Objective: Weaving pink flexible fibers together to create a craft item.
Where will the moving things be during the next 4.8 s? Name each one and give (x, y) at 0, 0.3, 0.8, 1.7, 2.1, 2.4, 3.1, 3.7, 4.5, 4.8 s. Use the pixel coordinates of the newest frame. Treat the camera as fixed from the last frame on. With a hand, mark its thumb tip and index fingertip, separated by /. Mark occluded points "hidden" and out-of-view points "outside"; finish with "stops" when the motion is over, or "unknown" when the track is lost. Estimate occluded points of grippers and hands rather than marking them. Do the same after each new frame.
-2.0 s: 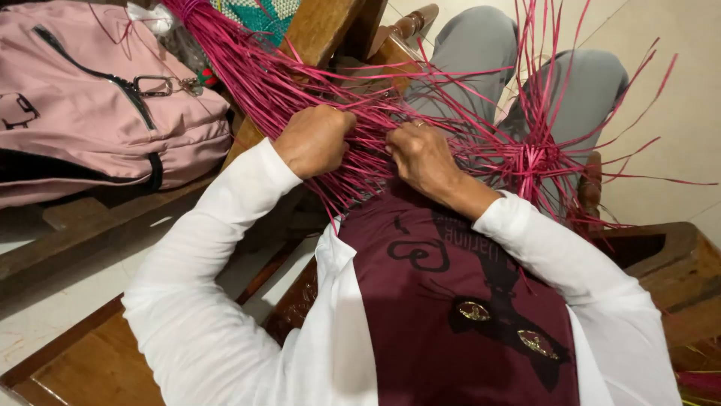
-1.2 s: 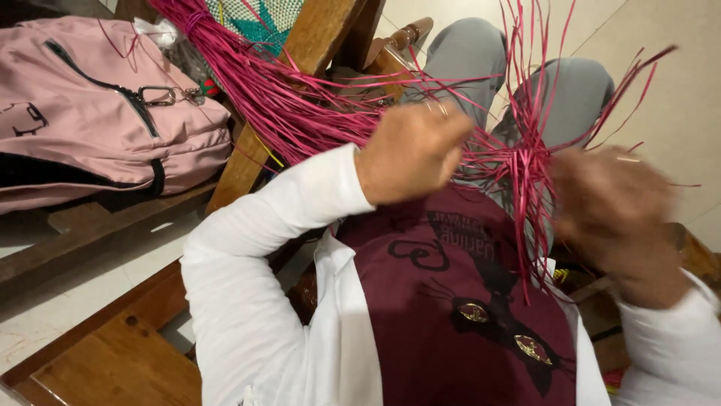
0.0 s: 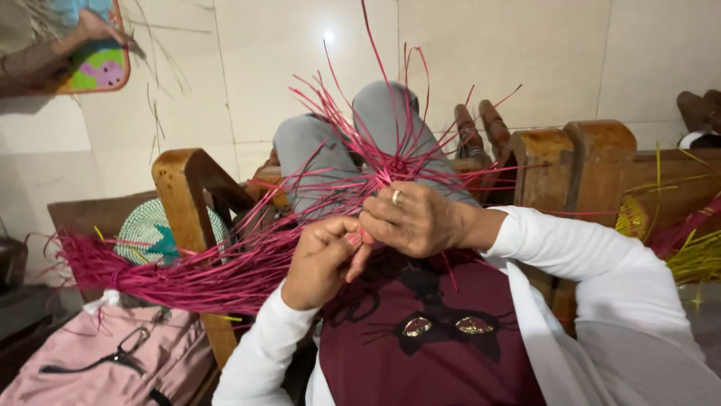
single pink fiber strand: (363, 233) (373, 205) (403, 172) (366, 154) (338, 73) (332, 71) (282, 130) (409, 169) (464, 187) (475, 150)
left hand: (358, 236)/(369, 240) (351, 248)/(366, 252) (328, 254)/(338, 249) (267, 272)/(279, 273) (314, 138)/(318, 137) (337, 133)/(339, 130) (170, 173)/(196, 189) (353, 166)/(361, 169) (381, 169)/(381, 171) (382, 170)/(386, 175)
right hand: (376, 233)/(356, 219) (414, 86)/(419, 89) unknown

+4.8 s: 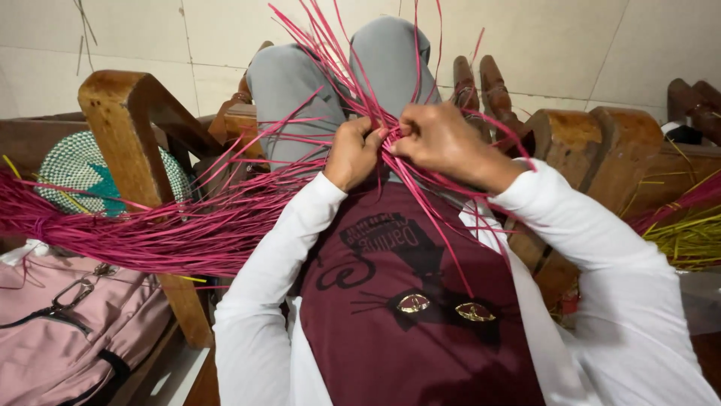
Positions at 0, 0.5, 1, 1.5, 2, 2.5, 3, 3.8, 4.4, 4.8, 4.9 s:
right hand: (398, 148)/(405, 140) (422, 130)/(415, 126) (408, 152)/(397, 140) (388, 144)/(381, 146) (388, 146)/(391, 145) (400, 143)/(392, 143) (390, 133)/(389, 135) (369, 137)/(360, 141) (398, 130)/(408, 127) (404, 167)/(406, 168) (404, 165)/(404, 167)

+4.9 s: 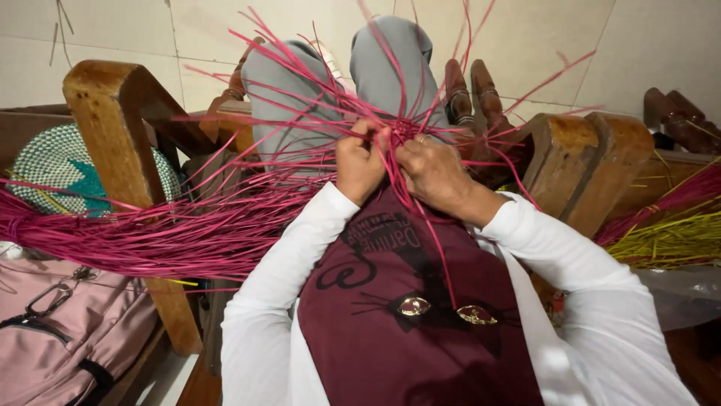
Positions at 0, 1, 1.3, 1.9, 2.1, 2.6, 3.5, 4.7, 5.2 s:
pink woven piece with loose fiber ends: (399, 132) (380, 140) (381, 134) (388, 138) (385, 132) (388, 138) (390, 134) (384, 144) (396, 136)
left hand: (384, 129)/(387, 130) (376, 143)/(380, 142) (378, 141)/(386, 141) (386, 139)/(390, 136) (381, 137)/(387, 137) (385, 141)/(389, 140) (386, 137)/(391, 139) (377, 145)/(385, 142) (382, 141)/(386, 144)
right hand: (404, 165)/(404, 168) (388, 143)/(378, 133) (381, 140)/(370, 123) (389, 129)/(386, 130) (385, 126)/(383, 123) (394, 143)/(385, 147) (389, 132)/(392, 136) (385, 142)/(379, 148) (394, 147)/(411, 125)

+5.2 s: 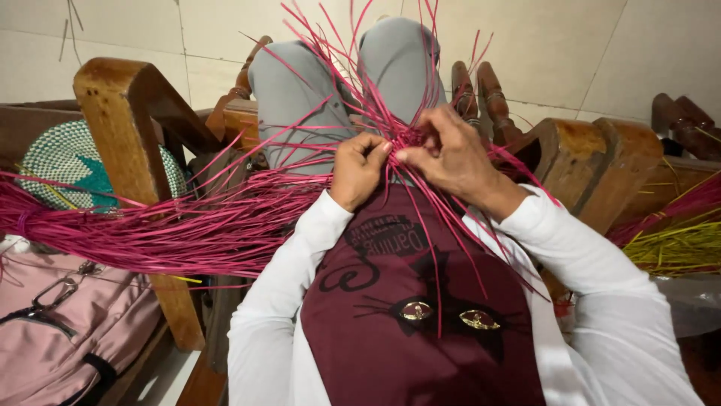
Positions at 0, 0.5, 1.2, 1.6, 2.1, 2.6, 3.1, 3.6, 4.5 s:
left hand: (387, 144)/(392, 147) (387, 139)/(395, 147) (394, 139)/(400, 137) (382, 128)/(389, 135) (256, 82)/(265, 85) (66, 359)/(33, 320) (146, 280)/(148, 274) (163, 271)/(158, 269) (258, 262)/(264, 246)
right hand: (400, 151)/(417, 129) (396, 173)/(407, 174) (418, 132)/(424, 133) (402, 166)/(414, 173) (402, 167)/(420, 173) (387, 168)/(417, 157) (410, 158)/(420, 148) (272, 266)/(271, 258) (294, 228)/(298, 235)

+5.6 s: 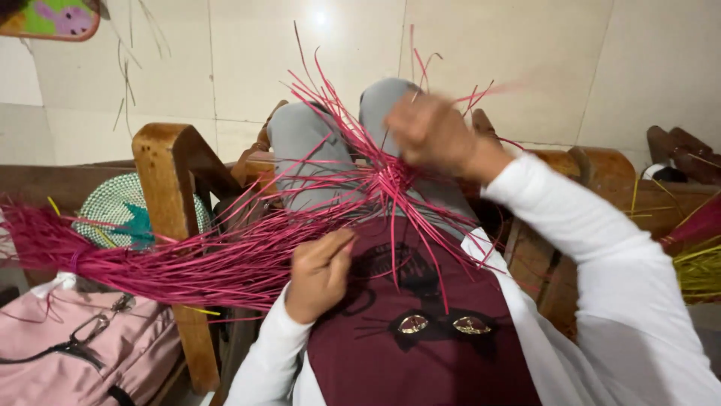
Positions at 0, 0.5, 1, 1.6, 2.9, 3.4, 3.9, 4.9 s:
single pink fiber strand: (374, 189) (397, 26) (259, 78) (329, 133) hidden hidden hidden hidden
left hand: (349, 245)/(360, 236) (268, 177)/(269, 173) (310, 109)/(309, 103) (278, 186)/(278, 181) (389, 173)/(390, 171) (381, 175)/(386, 174) (386, 171)/(390, 174) (389, 174)/(394, 170)
right hand: (398, 128)/(398, 128) (425, 24)/(424, 56) (359, 142)/(359, 145) (391, 101)/(384, 106) (391, 174)/(378, 157) (391, 175)/(375, 156) (388, 171)/(371, 157) (389, 165)/(386, 165)

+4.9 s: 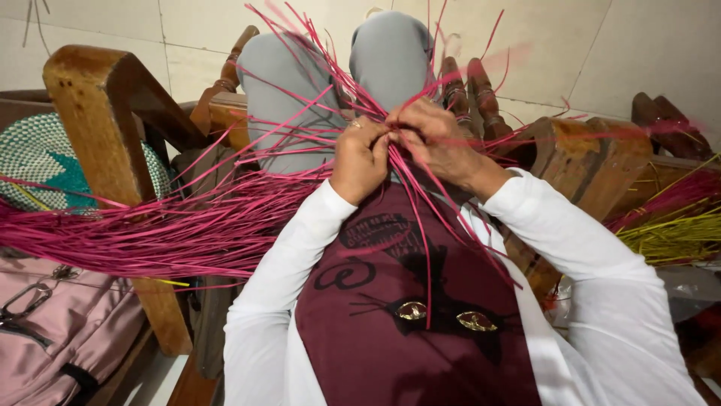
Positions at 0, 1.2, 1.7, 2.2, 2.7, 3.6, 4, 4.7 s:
pink woven piece with loose fiber ends: (392, 135) (397, 135) (401, 136) (398, 140) (394, 139) (378, 153) (379, 155) (356, 184)
left hand: (388, 138)/(394, 133) (394, 140)/(393, 144) (386, 132)/(388, 140) (385, 136)/(379, 150) (393, 135)/(385, 142) (174, 276)/(177, 269) (231, 261)/(232, 262) (382, 216)/(380, 212)
right hand: (393, 130)/(389, 130) (397, 126)/(394, 133) (409, 136)/(421, 142) (398, 169)/(407, 172) (392, 152)/(403, 163) (388, 169)/(407, 163) (389, 169)/(411, 165) (383, 214)/(366, 194)

